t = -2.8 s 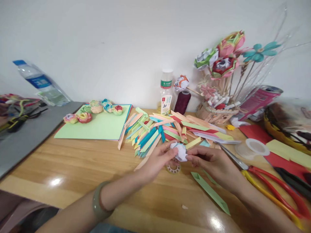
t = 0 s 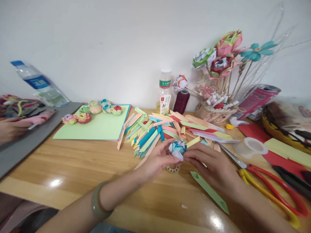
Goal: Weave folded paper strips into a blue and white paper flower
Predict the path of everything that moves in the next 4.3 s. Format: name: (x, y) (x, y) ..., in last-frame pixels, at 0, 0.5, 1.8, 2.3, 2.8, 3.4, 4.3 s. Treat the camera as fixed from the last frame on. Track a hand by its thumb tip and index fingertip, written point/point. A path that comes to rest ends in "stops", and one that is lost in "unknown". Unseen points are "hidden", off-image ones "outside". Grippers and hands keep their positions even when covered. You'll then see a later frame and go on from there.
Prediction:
blue and white paper flower: (177, 150) (175, 149) (176, 150) (177, 154) (176, 151) (176, 152) (181, 160)
left hand: (181, 160)/(178, 140) (183, 161)/(178, 140) (175, 161)/(179, 134) (184, 165)/(182, 138) (184, 162)/(181, 136) (185, 163)/(178, 145) (185, 174)/(188, 143)
right hand: (190, 159)/(182, 160) (184, 151)/(186, 163) (195, 150)/(198, 150) (187, 155)/(189, 157) (188, 153)/(191, 154) (190, 154)/(188, 153) (188, 153)/(189, 157)

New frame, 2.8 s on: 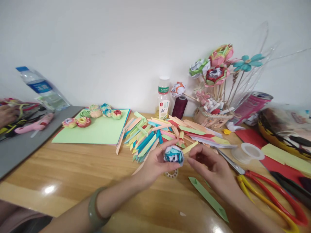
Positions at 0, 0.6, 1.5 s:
blue and white paper flower: (173, 156) (174, 157) (178, 165)
left hand: (182, 167)/(178, 141) (182, 168)/(175, 149) (182, 179)/(185, 148)

